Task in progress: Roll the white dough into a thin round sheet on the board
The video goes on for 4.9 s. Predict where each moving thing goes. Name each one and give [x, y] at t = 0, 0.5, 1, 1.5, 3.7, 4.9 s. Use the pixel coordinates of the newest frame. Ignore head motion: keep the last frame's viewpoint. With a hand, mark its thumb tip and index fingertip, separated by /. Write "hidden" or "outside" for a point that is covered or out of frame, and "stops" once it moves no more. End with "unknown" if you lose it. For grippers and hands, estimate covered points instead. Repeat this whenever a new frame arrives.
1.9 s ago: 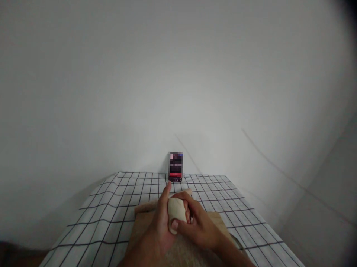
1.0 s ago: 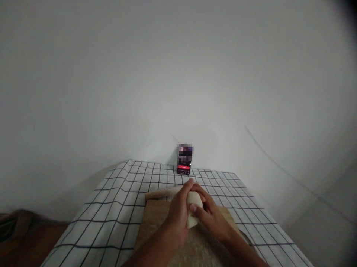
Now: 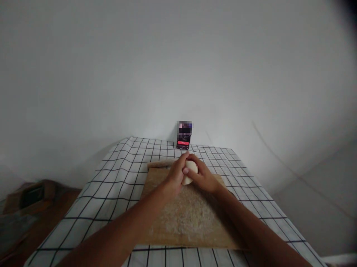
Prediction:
white dough ball: [190, 171] [190, 171] [190, 171] [194, 168] [193, 173] [192, 189]
left hand: [190, 151]/[194, 159] [190, 151]/[194, 159] [190, 150]/[195, 160] [202, 151]/[201, 161] [197, 156]/[196, 163] [196, 201]/[199, 174]
right hand: [183, 169]/[182, 161] [183, 169]/[182, 160] [184, 169]/[183, 161] [189, 163]/[184, 156] [199, 150]/[190, 151] [200, 148]/[190, 154]

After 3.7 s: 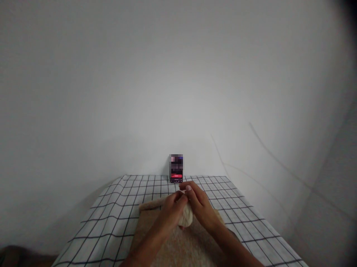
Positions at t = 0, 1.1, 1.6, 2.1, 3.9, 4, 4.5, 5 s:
white dough ball: [186, 214] [187, 235] [185, 244] stops
wooden rolling pin: [162, 202] [166, 200] [166, 201] [168, 200] [185, 230] [180, 227] [185, 226] [185, 229]
left hand: [188, 193]/[190, 201] [192, 253]/[193, 215] unknown
right hand: [188, 187]/[181, 189] [191, 184]/[184, 190] [191, 184]/[184, 190] [190, 186]/[187, 187] [196, 208]/[216, 232] [195, 209]/[212, 233] [194, 210]/[206, 230] [199, 211]/[206, 228]

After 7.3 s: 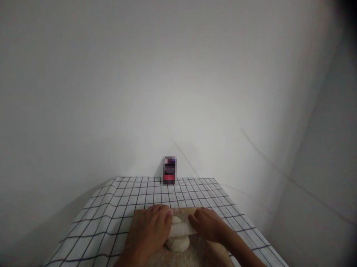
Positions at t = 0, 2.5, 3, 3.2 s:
left hand: [168, 213]/[169, 214] [172, 218]/[172, 223] [170, 219]/[172, 216] [174, 217]/[172, 222]

